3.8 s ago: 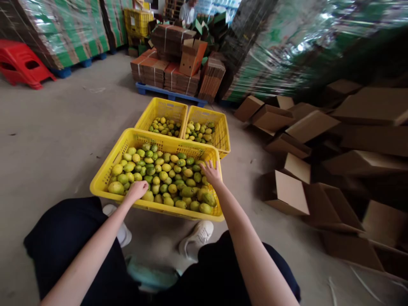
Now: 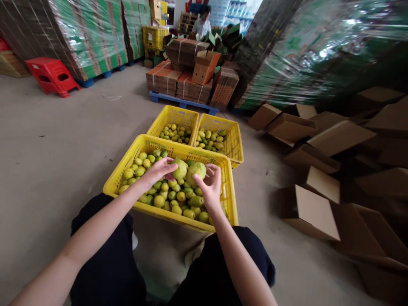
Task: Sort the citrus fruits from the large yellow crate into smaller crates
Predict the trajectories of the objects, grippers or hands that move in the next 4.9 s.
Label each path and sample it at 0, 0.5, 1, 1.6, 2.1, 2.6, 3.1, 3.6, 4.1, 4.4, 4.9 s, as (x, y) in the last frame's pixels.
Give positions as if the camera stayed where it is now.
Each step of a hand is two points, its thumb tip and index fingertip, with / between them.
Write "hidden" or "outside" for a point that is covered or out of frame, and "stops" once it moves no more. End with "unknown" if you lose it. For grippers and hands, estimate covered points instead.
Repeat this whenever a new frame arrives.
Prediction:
small green lemon: (179, 168) (179, 166) (174, 167) (177, 167) (179, 168) (174, 164) (174, 163) (186, 162) (186, 159) (187, 160) (185, 164)
blemished yellow-green lemon: (196, 173) (196, 169) (202, 172) (199, 173) (199, 179) (195, 171) (193, 171) (199, 170) (204, 166) (200, 169) (199, 171)
left hand: (178, 165)/(179, 163) (177, 166)/(178, 158) (178, 157)/(180, 162) (179, 155)/(183, 159) (178, 157)/(185, 160) (170, 158)/(180, 158) (170, 156)/(180, 163) (192, 171)/(184, 156) (185, 164)/(183, 154) (183, 159)/(185, 156) (184, 159)/(184, 158)
right hand: (193, 174)/(204, 168) (197, 171)/(201, 167) (208, 164)/(201, 167) (207, 162)/(199, 165) (204, 163)/(194, 166) (202, 166)/(197, 166) (198, 166)/(192, 165) (195, 174)/(199, 163) (201, 173)/(210, 160) (201, 171)/(202, 164) (195, 170)/(200, 168)

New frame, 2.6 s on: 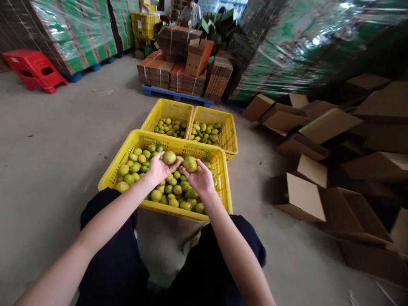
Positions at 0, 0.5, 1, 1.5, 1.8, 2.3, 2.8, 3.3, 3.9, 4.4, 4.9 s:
small green lemon: (169, 158) (169, 157) (180, 156) (180, 153) (181, 153) (180, 157) (175, 156) (174, 163) (175, 163) (175, 165) (175, 161)
blemished yellow-green lemon: (189, 164) (188, 164) (193, 162) (198, 158) (194, 162) (194, 164) (190, 162) (194, 167) (195, 168) (194, 170) (197, 167)
left hand: (165, 152)/(174, 152) (165, 150)/(175, 157) (186, 164)/(178, 149) (179, 157)/(177, 148) (177, 153)/(179, 150) (178, 152)/(178, 152) (175, 150)/(176, 152) (178, 152)/(179, 158) (178, 151)/(179, 156) (173, 154)/(182, 156) (172, 155)/(182, 155)
right hand: (196, 159)/(192, 159) (192, 159)/(187, 159) (190, 167)/(193, 156) (195, 166)/(204, 152) (195, 163)/(196, 156) (189, 163)/(194, 161) (197, 160)/(193, 160) (198, 158)/(193, 162) (200, 157)/(193, 158) (202, 156)/(193, 161) (204, 166)/(199, 156)

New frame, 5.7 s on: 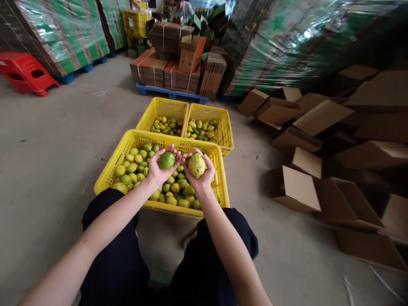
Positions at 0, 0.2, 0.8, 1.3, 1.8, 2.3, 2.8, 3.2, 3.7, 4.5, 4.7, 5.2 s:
small green lemon: (166, 161) (170, 160) (172, 157) (179, 189) (165, 130) hidden hidden hidden hidden hidden hidden hidden
blemished yellow-green lemon: (196, 165) (194, 162) (193, 161) (214, 167) (217, 167) (203, 173) (192, 168) hidden hidden hidden hidden hidden
large rough green lemon: hidden hidden hidden hidden hidden hidden hidden hidden hidden (169, 176) (158, 172) (156, 166)
left hand: (165, 149)/(171, 146) (165, 148)/(171, 144) (167, 145)/(173, 142) (182, 183)/(182, 182) (162, 129)/(166, 139) (155, 191)/(155, 192) (154, 188)/(155, 191) (154, 187)/(155, 190) (152, 186)/(153, 189) (171, 186)/(169, 171) (164, 180)/(157, 168) (165, 173)/(159, 164)
right hand: (202, 154)/(197, 151) (204, 151)/(198, 147) (203, 151)/(200, 148) (222, 161)/(220, 156) (225, 164)/(223, 157) (205, 165)/(203, 164) (197, 152)/(198, 151) (207, 160)/(208, 162) (193, 196)/(191, 188) (178, 171)/(175, 176) (190, 187)/(189, 182) (187, 189)/(188, 187)

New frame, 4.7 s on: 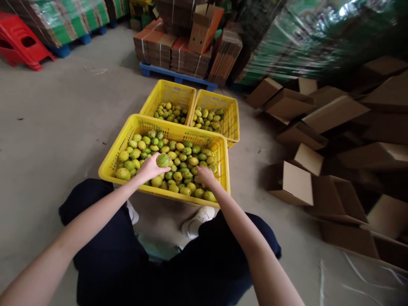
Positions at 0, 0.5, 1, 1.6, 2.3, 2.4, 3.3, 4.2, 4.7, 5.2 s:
large rough green lemon: (163, 161) (162, 155) (170, 147) (181, 146) (177, 151) (177, 151) (181, 145) (170, 147) (169, 147) (182, 154)
oval yellow lemon: hidden hidden (202, 150) (201, 148) (195, 153) (195, 152) (201, 144) (191, 152) (187, 153) (182, 150)
left hand: (169, 169)/(162, 157) (171, 162)/(165, 152) (169, 145)/(174, 148) (188, 159)/(181, 138) (176, 138)/(182, 147) (176, 139)/(181, 145) (179, 150)/(179, 133) (169, 136)/(176, 137) (168, 138)/(175, 139) (175, 143)/(180, 149)
right hand: (193, 176)/(192, 172) (189, 178)/(190, 176) (207, 147)/(200, 144) (194, 154)/(201, 139) (199, 143)/(194, 148) (198, 143)/(194, 148) (201, 148)/(207, 140) (196, 145)/(190, 146) (186, 147)/(184, 141) (173, 157)/(178, 149)

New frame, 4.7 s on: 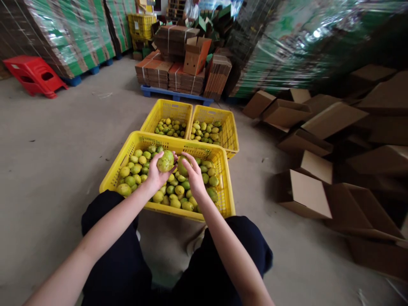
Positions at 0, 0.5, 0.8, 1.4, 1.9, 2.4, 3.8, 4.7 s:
large rough green lemon: (166, 161) (179, 167) (201, 161) (192, 163) (188, 173) (192, 171) (193, 171) (188, 168)
oval yellow lemon: (184, 166) (179, 162) (175, 160) (175, 161) (170, 171) (167, 165) stops
left hand: (165, 152)/(172, 153) (172, 156)/(178, 162) (185, 169)/(177, 154) (183, 171)/(182, 153) (171, 160)/(179, 165) (167, 154)/(172, 154) (168, 158)/(176, 153) (167, 157)/(172, 156)
right hand: (182, 160)/(180, 154) (169, 170)/(175, 162) (189, 168)/(197, 153) (183, 170)/(189, 155) (189, 160)/(180, 165) (194, 159)/(189, 160) stops

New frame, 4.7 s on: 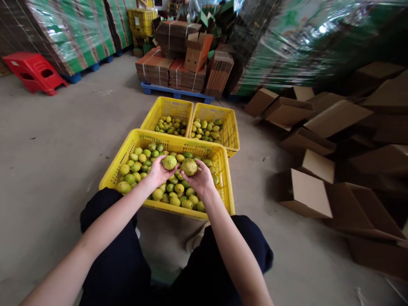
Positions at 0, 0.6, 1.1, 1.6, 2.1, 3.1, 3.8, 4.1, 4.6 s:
large rough green lemon: (189, 167) (194, 158) (197, 162) (192, 159) (190, 160) (190, 160) (187, 157) (191, 155) (191, 156)
oval yellow lemon: (169, 162) (176, 156) (168, 160) (171, 156) (169, 157) (168, 156) (167, 154) (167, 151) (169, 150)
left hand: (167, 155)/(172, 154) (180, 165)/(176, 147) (164, 150)/(173, 145) (166, 147)/(172, 138) (165, 146)/(170, 139) (165, 146)/(169, 145) (167, 144)/(172, 144) (164, 143)/(172, 140) (165, 139)/(170, 139)
right hand: (193, 159)/(190, 158) (186, 164)/(196, 150) (205, 157)/(195, 146) (200, 149)/(197, 147) (197, 148)/(196, 148) (196, 149)/(195, 150) (189, 147)/(188, 148) (195, 145)/(193, 145) (194, 144)/(193, 145)

